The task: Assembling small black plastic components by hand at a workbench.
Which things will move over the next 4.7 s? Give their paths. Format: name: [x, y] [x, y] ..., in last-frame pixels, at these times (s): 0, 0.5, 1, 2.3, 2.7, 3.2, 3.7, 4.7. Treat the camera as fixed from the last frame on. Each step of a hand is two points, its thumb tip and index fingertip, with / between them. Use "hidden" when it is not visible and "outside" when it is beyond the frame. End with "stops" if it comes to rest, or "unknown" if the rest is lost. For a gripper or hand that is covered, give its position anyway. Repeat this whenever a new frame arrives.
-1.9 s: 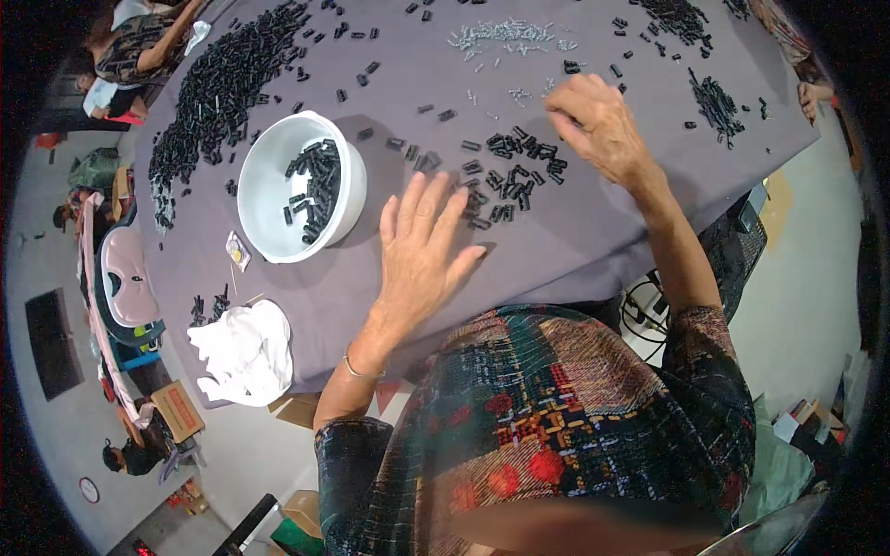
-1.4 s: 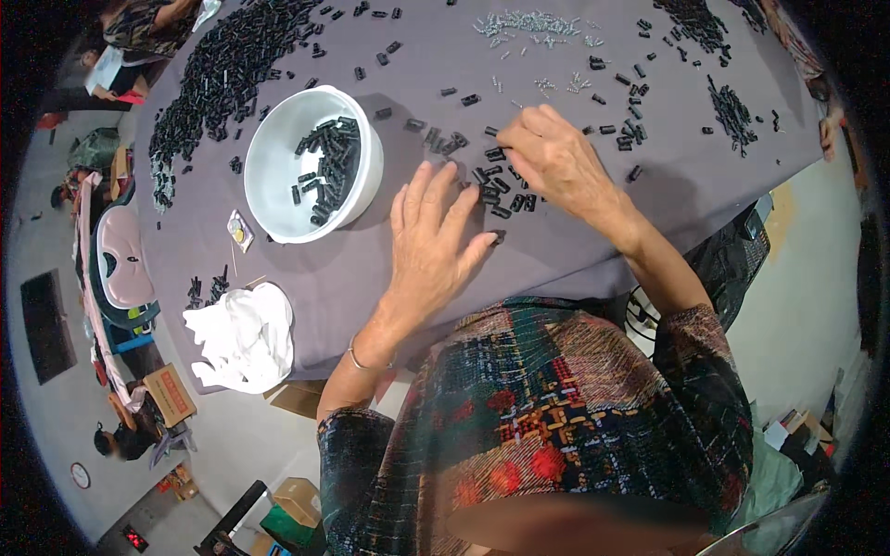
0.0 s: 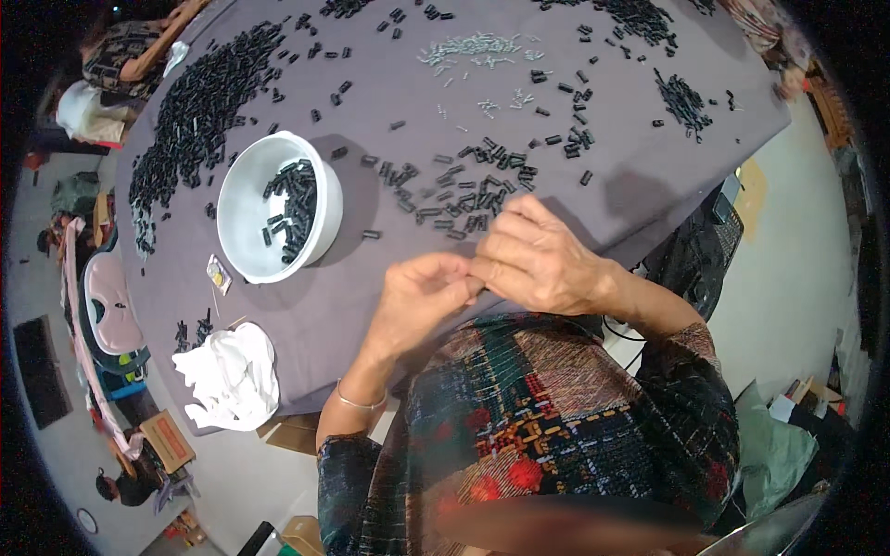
black plastic tube: [469, 264] [468, 282] [464, 274] [473, 264] [455, 260] [467, 264] [469, 265] [469, 250]
thin black plastic pin: hidden hidden hidden hidden hidden [545, 140] [535, 162] [512, 215]
left hand: [470, 281]/[470, 271] [456, 288]/[462, 276] [455, 281]/[459, 269] [467, 273]/[468, 258] [446, 266]/[457, 258] [453, 270]/[466, 263] [453, 269]/[466, 262] [455, 259]/[467, 249]
right hand: [495, 282]/[479, 264] [527, 201]/[524, 189] [523, 107]/[524, 104] [491, 274]/[477, 260] [539, 192]/[532, 186] [553, 140]/[547, 132] [537, 137]/[530, 130] [517, 223]/[512, 208]

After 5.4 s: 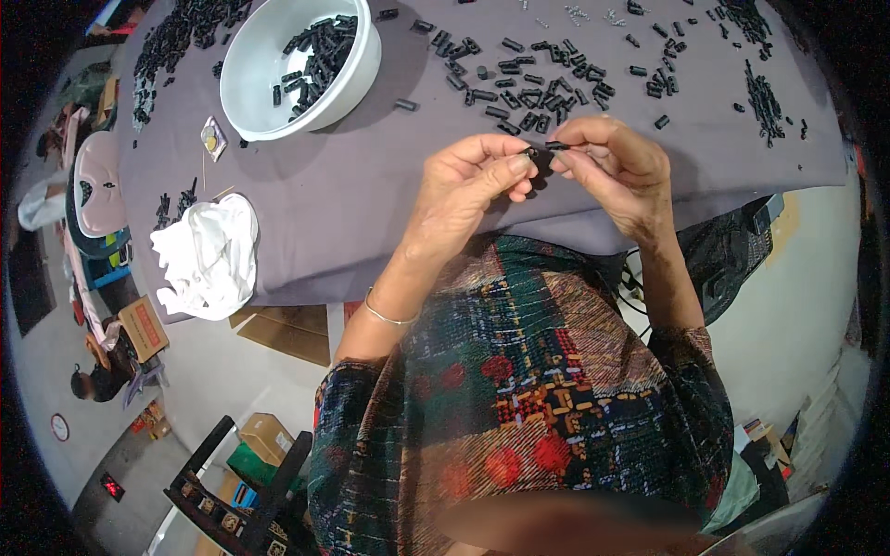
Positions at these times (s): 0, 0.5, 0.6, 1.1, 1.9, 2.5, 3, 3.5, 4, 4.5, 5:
black plastic tube: [528, 154] [531, 159] [528, 161] [529, 164] [518, 168] [523, 161] [543, 165] [532, 153] [534, 166] [522, 164] [383, 108]
thin black plastic pin: [555, 146] [551, 153] [548, 156] [539, 161] [524, 165] hidden hidden hidden hidden hidden hidden
left hand: [517, 158]/[525, 148] [520, 166]/[527, 155] [520, 167]/[527, 156] [520, 172]/[529, 162] [514, 172]/[522, 164] [500, 156]/[522, 155] [523, 154]/[536, 158] [522, 155]/[530, 161] [489, 143]/[513, 159] [497, 148]/[514, 161] [371, 119]/[358, 105]
right hand: [564, 158]/[564, 137] [564, 159]/[569, 144] [561, 162]/[566, 147] [550, 168]/[552, 153] [540, 169]/[534, 161] [521, 170]/[533, 140] [528, 173]/[535, 138] [522, 183]/[531, 136] [517, 189]/[538, 143] [522, 174]/[527, 155] [607, 120]/[608, 104]

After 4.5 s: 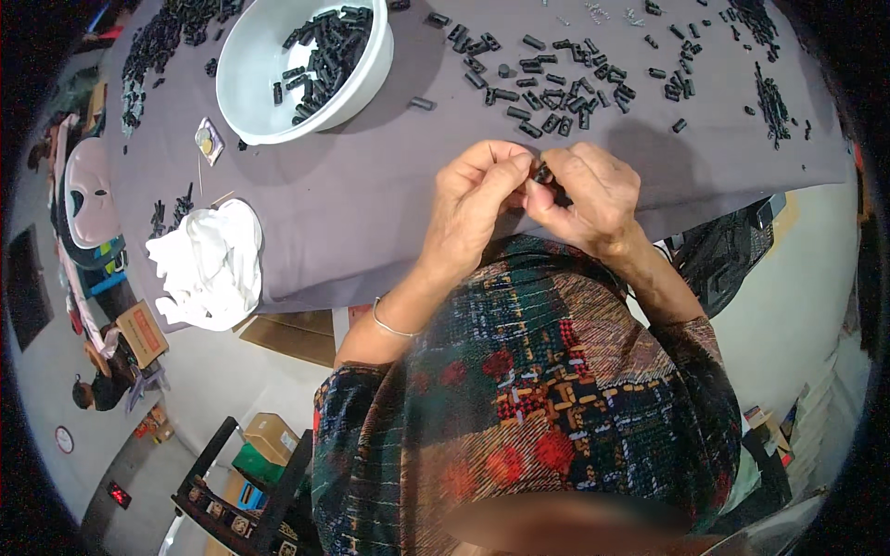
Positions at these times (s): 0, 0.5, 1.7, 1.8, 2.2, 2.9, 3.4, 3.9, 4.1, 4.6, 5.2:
black plastic tube: [541, 172] [400, 115] hidden hidden hidden hidden hidden hidden hidden hidden hidden
black plastic tube: [509, 158] [509, 158] [513, 165] [511, 163] [481, 146] [513, 151] [525, 170] [507, 176] [509, 164] [520, 176] [529, 208]
small metal spring: hidden hidden hidden hidden hidden [542, 142] [539, 165] [511, 177] [517, 168] hidden hidden
left hand: [517, 157]/[533, 169] [388, 128]/[374, 112] [497, 173]/[495, 157] [496, 173]/[494, 158] [468, 160]/[463, 147] [499, 158]/[497, 145] [505, 168]/[510, 163] [493, 156]/[489, 139] [496, 158]/[483, 133] [510, 184]/[493, 145] [516, 195]/[512, 162]
right hand: [539, 181]/[547, 164] [623, 127]/[627, 112] [587, 78]/[588, 60] [585, 84]/[587, 66] [598, 51]/[603, 46] [565, 143]/[568, 137] [560, 172]/[558, 155] [524, 182]/[526, 168] [529, 173]/[532, 160] [543, 185]/[539, 163] [544, 205]/[525, 177]

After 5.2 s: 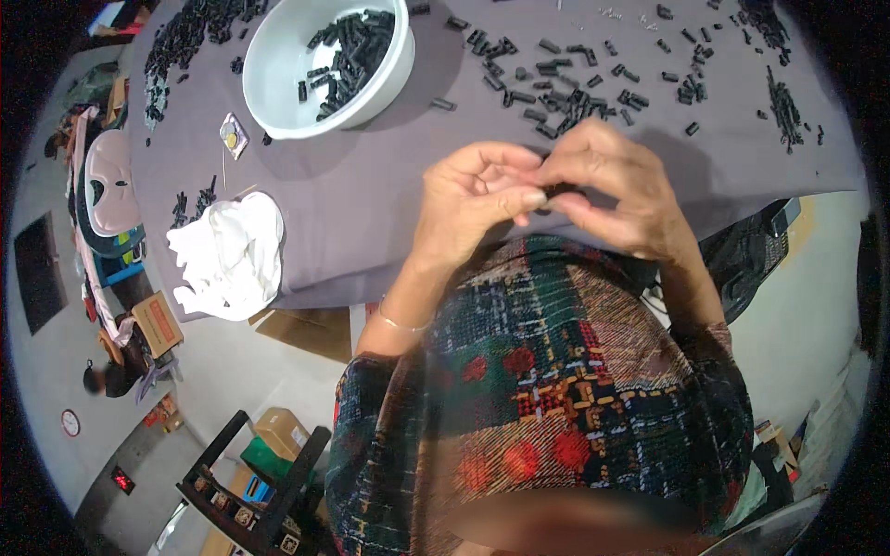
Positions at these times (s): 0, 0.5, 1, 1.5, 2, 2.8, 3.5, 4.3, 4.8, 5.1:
black plastic tube: [544, 203] [554, 195] [528, 166] [526, 151] [544, 160] [553, 169] [551, 167] [538, 170] [548, 158] [567, 162]
thin black plastic pin: hidden hidden [615, 76] [607, 50] [560, 153] [566, 159] [562, 159] [545, 165] hidden hidden
left hand: [532, 191]/[529, 160] [539, 195]/[550, 185] [511, 171]/[524, 166] [513, 156]/[525, 149] [529, 167]/[537, 160] [544, 180]/[548, 168] [542, 176]/[546, 168] [531, 175]/[536, 171] [529, 159]/[546, 159] [544, 158]/[561, 160]
right hand: [559, 202]/[540, 173] [567, 198]/[556, 176] [626, 83]/[617, 66] [616, 76]/[610, 63] [573, 154]/[569, 138] [575, 170]/[579, 154] [570, 169]/[572, 157] [556, 173]/[559, 163] [545, 176]/[556, 136] [553, 178]/[563, 143]

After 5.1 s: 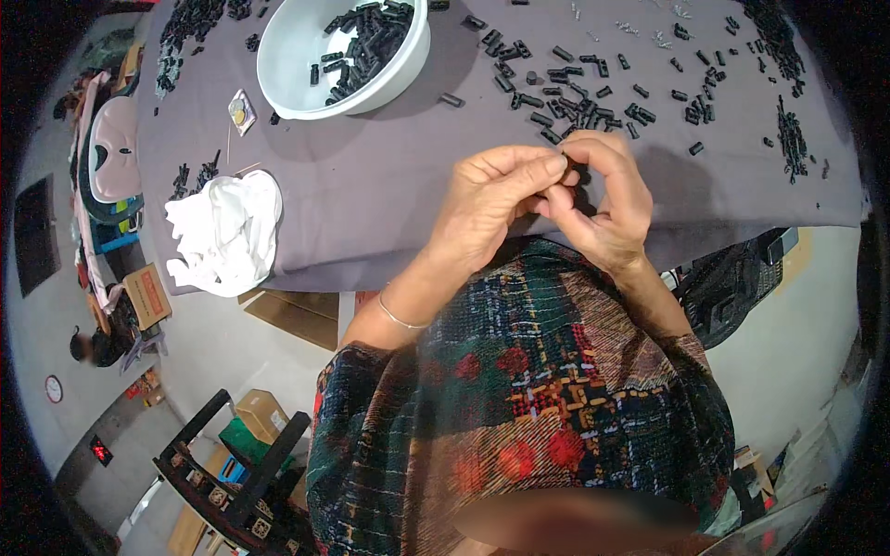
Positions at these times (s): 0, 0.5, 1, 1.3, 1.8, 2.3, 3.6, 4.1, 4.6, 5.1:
black plastic tube: [572, 167] [561, 160] [557, 163] [556, 162] [544, 191] [370, 59] hidden hidden hidden hidden
left hand: [549, 160]/[565, 164] [544, 152]/[555, 162] [522, 146]/[539, 149] [515, 146]/[531, 153] [530, 180]/[534, 174] [378, 77]/[364, 67] [514, 152]/[518, 143] [519, 156]/[521, 144] [509, 158]/[512, 149] [518, 159]/[518, 145]
right hand: [556, 182]/[569, 147] [546, 179]/[560, 135] [549, 172]/[565, 148] [548, 170]/[562, 143] [540, 191]/[553, 180] [653, 109]/[655, 100] [604, 134]/[609, 120] [625, 81]/[629, 72] [600, 46]/[600, 44] [604, 113]/[607, 114]

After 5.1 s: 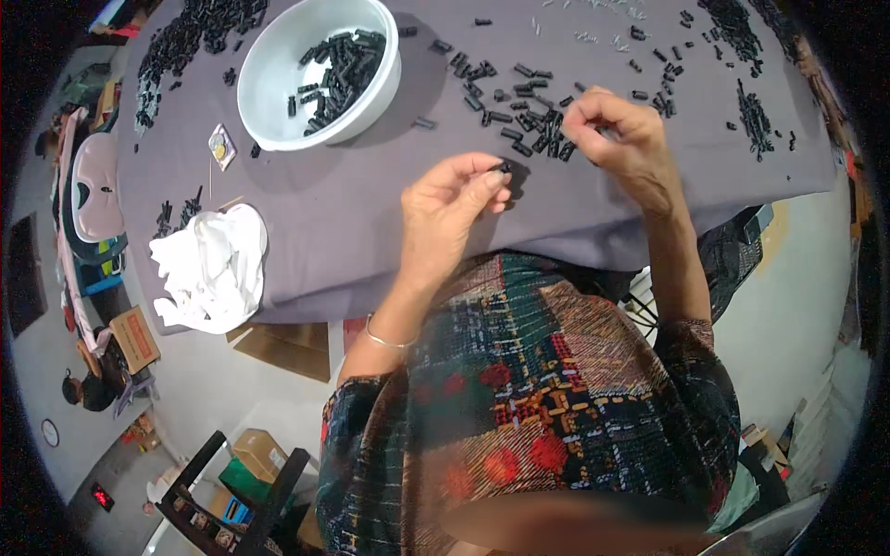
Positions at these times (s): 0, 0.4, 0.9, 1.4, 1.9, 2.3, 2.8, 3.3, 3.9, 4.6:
black plastic tube: [502, 168] [518, 188] [523, 191] [509, 179] [519, 181] [514, 178] [522, 173] [529, 180] [531, 183] [521, 179]
thin black plastic pin: hidden hidden hidden hidden [571, 103] [569, 134] [550, 168] [546, 174] [540, 177] [527, 173]
left hand: [494, 176]/[493, 162] [510, 191]/[514, 177] [518, 195]/[519, 180] [497, 181]/[509, 175] [503, 182]/[516, 175] [502, 181]/[513, 171] [510, 176]/[518, 166] [521, 185]/[526, 173] [521, 187]/[524, 177] [515, 183]/[520, 176]
right hand: [572, 122]/[574, 123] [546, 183]/[546, 185] [537, 188]/[541, 192] [592, 139]/[593, 133] [585, 105]/[579, 93] [574, 148]/[570, 131] [558, 181]/[557, 161] [562, 182]/[564, 167] [553, 183]/[554, 169] [538, 180]/[541, 168]

